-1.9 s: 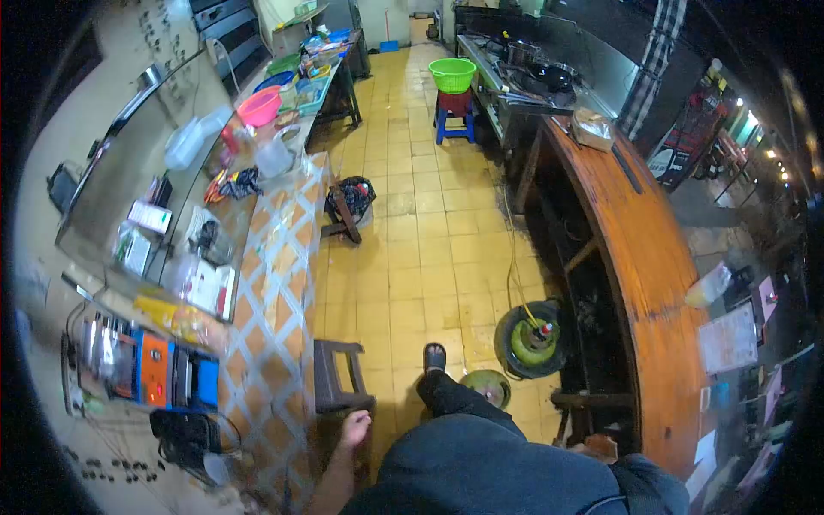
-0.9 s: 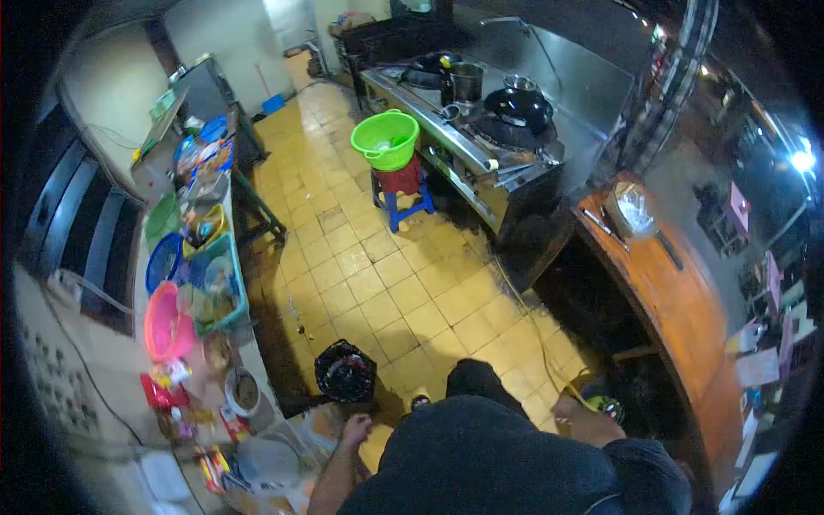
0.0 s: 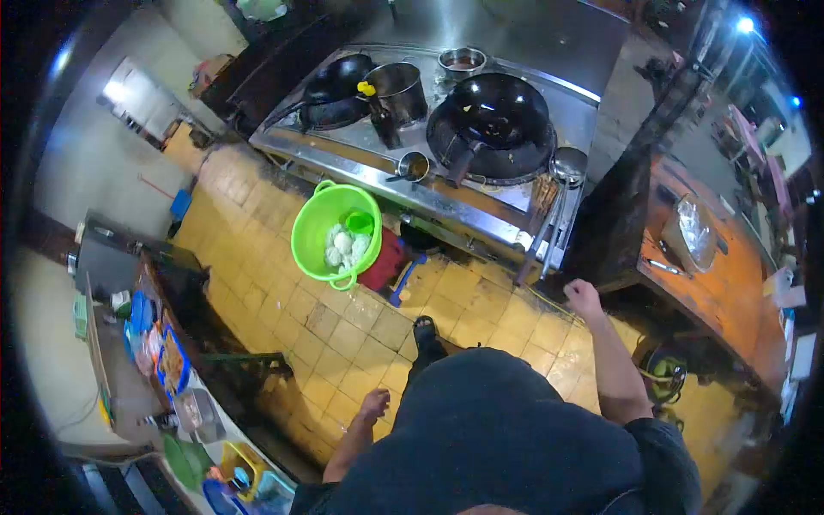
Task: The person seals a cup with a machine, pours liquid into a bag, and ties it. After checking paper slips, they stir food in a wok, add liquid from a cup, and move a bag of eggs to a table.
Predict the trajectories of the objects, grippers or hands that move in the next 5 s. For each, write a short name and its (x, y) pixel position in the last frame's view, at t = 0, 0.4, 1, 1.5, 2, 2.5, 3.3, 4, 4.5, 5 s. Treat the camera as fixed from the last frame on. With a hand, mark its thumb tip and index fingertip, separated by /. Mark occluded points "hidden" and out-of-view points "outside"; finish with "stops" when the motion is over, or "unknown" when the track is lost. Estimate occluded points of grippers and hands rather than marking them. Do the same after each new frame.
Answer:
black wok with long handle: (498, 112) (498, 112) (498, 112) (498, 112) (498, 112) (497, 113) (498, 114) (497, 114) (491, 100) (478, 58)
long-nosed gas lighter: (662, 267) (662, 267) (635, 331) (600, 389) (573, 215) (556, 188) (556, 176) (571, 198) (585, 187) (584, 165)
left hand: (386, 389)/(388, 389) (385, 265)/(388, 266) (423, 229)/(424, 233) (438, 213)/(447, 215) (425, 237)/(423, 246) (473, 162)/(472, 170) (470, 164)/(469, 171) (474, 163)/(473, 165) (443, 140)/(444, 140) (420, 82)/(423, 82)
right hand: (565, 284)/(567, 286) (570, 348)/(573, 357) (673, 268)/(668, 279) (580, 385)/(594, 390) (559, 203)/(562, 204) (551, 179)/(548, 175) (551, 171)/(543, 169) (574, 192)/(565, 199) (585, 176)/(586, 189) (502, 131)/(504, 135)

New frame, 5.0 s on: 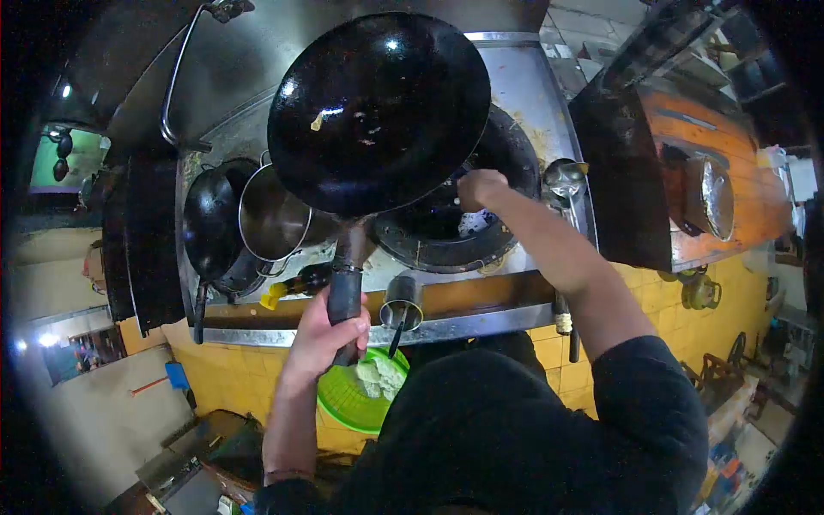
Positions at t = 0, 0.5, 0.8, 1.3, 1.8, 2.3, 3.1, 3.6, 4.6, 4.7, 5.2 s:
black wok with long handle: (380, 116) (398, 153) (440, 175) (443, 165) stops
long-nosed gas lighter: (602, 204) (592, 174) (637, 322) (584, 411) (714, 257) (720, 231) stops
steel ladle with dark grip: (563, 179) (563, 179) (563, 179) (563, 179) (563, 179) (563, 179) (563, 179) (563, 179) (565, 168) (564, 155) (599, 166)
long steel wok spatula: (577, 169) (577, 169) (577, 169) (577, 169) (577, 169) (577, 169) (579, 172) (580, 175) (642, 201) (630, 202) (568, 192)
left hand: (367, 319)/(361, 295) (394, 334)/(390, 316) (434, 332)/(431, 319) (455, 312)/(450, 299) (446, 345)/(444, 334) (463, 399)/(460, 395) (432, 383)/(431, 372) (466, 371)/(469, 359) (594, 352)/(589, 346) (595, 357)/(589, 350) (560, 413)/(555, 399)
right hand: (471, 196)/(473, 193) (597, 183)/(601, 192) (640, 335)/(638, 345) (579, 424)/(578, 425) (714, 270)/(715, 265) (608, 333)/(612, 332) (584, 318)/(600, 308) (598, 329)/(605, 323) (634, 342)/(628, 345) (629, 340)/(625, 345) (579, 317)/(574, 318)

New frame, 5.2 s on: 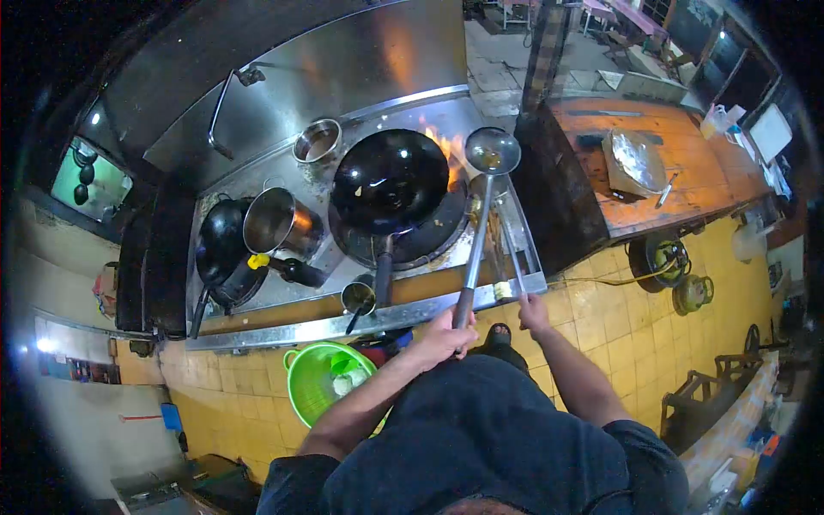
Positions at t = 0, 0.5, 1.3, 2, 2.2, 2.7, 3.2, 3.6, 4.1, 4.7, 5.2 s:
steel ladle with dark grip: (492, 151) (503, 164) (418, 167) (409, 169) (376, 196) (327, 149) (310, 119) (403, 164) (354, 173) (319, 112) (385, 192)
left hand: (477, 329)/(471, 318) (476, 354)/(475, 330) (404, 355)/(408, 355) (383, 382)/(389, 384) (380, 381)/(386, 385) (381, 484)/(388, 471) (423, 474)/(422, 468) (390, 461)/(396, 456) (405, 463)/(408, 455) (411, 472)/(416, 464) (386, 469)/(394, 448)
right hand: (520, 290)/(519, 296) (456, 315)/(451, 314) (462, 267)/(468, 273) (448, 254)/(459, 257) (419, 272)/(424, 276) (363, 184)/(364, 189) (373, 165)/(377, 154) (465, 235)/(474, 226) (413, 217)/(405, 224) (378, 174)/(385, 163) (448, 261)/(450, 265)

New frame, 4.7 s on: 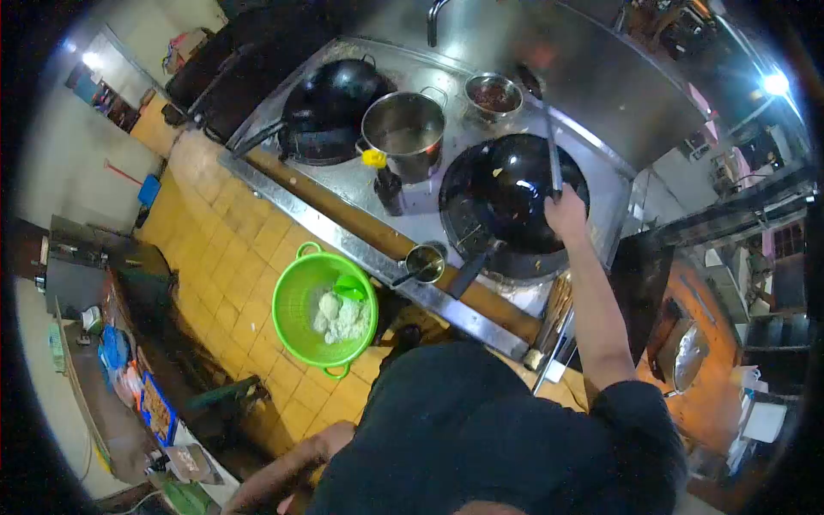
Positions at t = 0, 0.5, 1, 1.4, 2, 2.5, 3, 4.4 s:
steel ladle with dark grip: (529, 81) (520, 198) (526, 97) (532, 94) (531, 189) (531, 189) (531, 189) hidden
left hand: (361, 452)/(365, 445) (347, 441)/(364, 426) (367, 449)/(370, 436) (371, 442)/(370, 440) (413, 265)/(402, 254) (385, 259)/(379, 255) (402, 426)/(398, 425) (174, 416)/(176, 413)
right hand: (549, 196)/(560, 192) (532, 314)/(529, 316) (535, 185)/(537, 194) (561, 215)/(570, 215) (555, 339)/(550, 343) (594, 384)/(587, 390) (533, 452)/(499, 438) (129, 366)/(131, 362)

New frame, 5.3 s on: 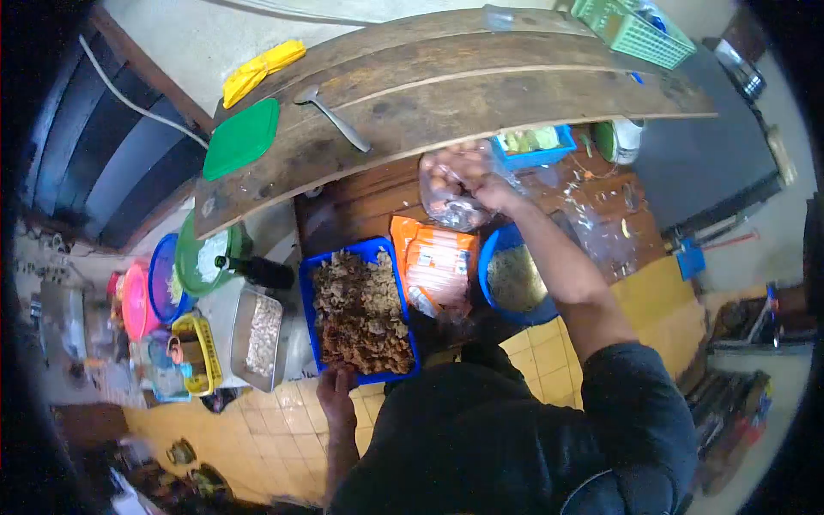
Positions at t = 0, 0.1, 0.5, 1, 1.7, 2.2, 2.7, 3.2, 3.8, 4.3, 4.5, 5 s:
clear plastic bag of eggs: (457, 184) (458, 188) (457, 189) (457, 182) (463, 175) (452, 189) (406, 250) (344, 479) outside outside outside outside
left hand: (344, 369)/(344, 364) (357, 378)/(358, 374) (375, 395)/(373, 390) (381, 398)/(381, 392) (393, 399)/(393, 393) (395, 399)/(394, 394) (392, 408)/(391, 403) (342, 463)/(342, 455) outside outside outside outside
right hand: (470, 188)/(473, 187) (462, 192)/(463, 187) (453, 182)/(453, 172) (462, 172)/(459, 170) (475, 96)/(477, 79) (467, 105)/(462, 95) (444, 157)/(438, 148) (346, 354)/(334, 335) (160, 507)/(157, 502) (137, 510)/(136, 506) outside unknown

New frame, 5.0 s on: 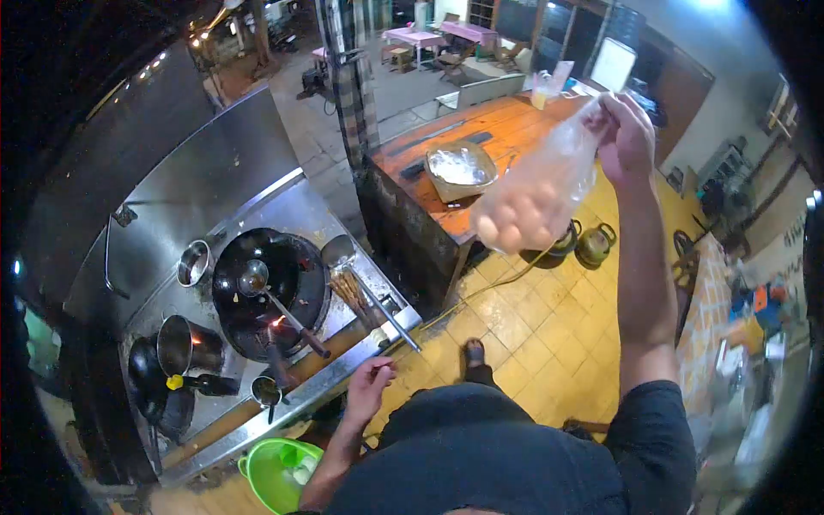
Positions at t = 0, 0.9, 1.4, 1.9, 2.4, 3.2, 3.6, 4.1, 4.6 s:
clear plastic bag of eggs: (530, 200) (472, 126) (476, 135) (478, 126) (460, 152) (450, 160) stops
steel cup with utensil inside: (266, 390) (266, 390) (266, 390) (266, 390) (266, 390) (266, 390) (270, 386) (272, 413) (331, 424)
left hand: (387, 366)/(391, 360) (443, 168)/(434, 159) (492, 139)/(487, 116) (452, 136)/(458, 135) (461, 201)/(460, 196) (254, 406)/(241, 399) (267, 397)/(267, 404) (273, 428)/(284, 430) (337, 440)/(348, 437)
right hand: (607, 94)/(602, 95) (467, 91)/(469, 95) (489, 135)/(489, 138) (497, 112)/(492, 112) (440, 152)/(440, 148) (435, 236)/(424, 238) (368, 361)/(363, 352) (334, 341)/(337, 337) (334, 338)/(335, 336)

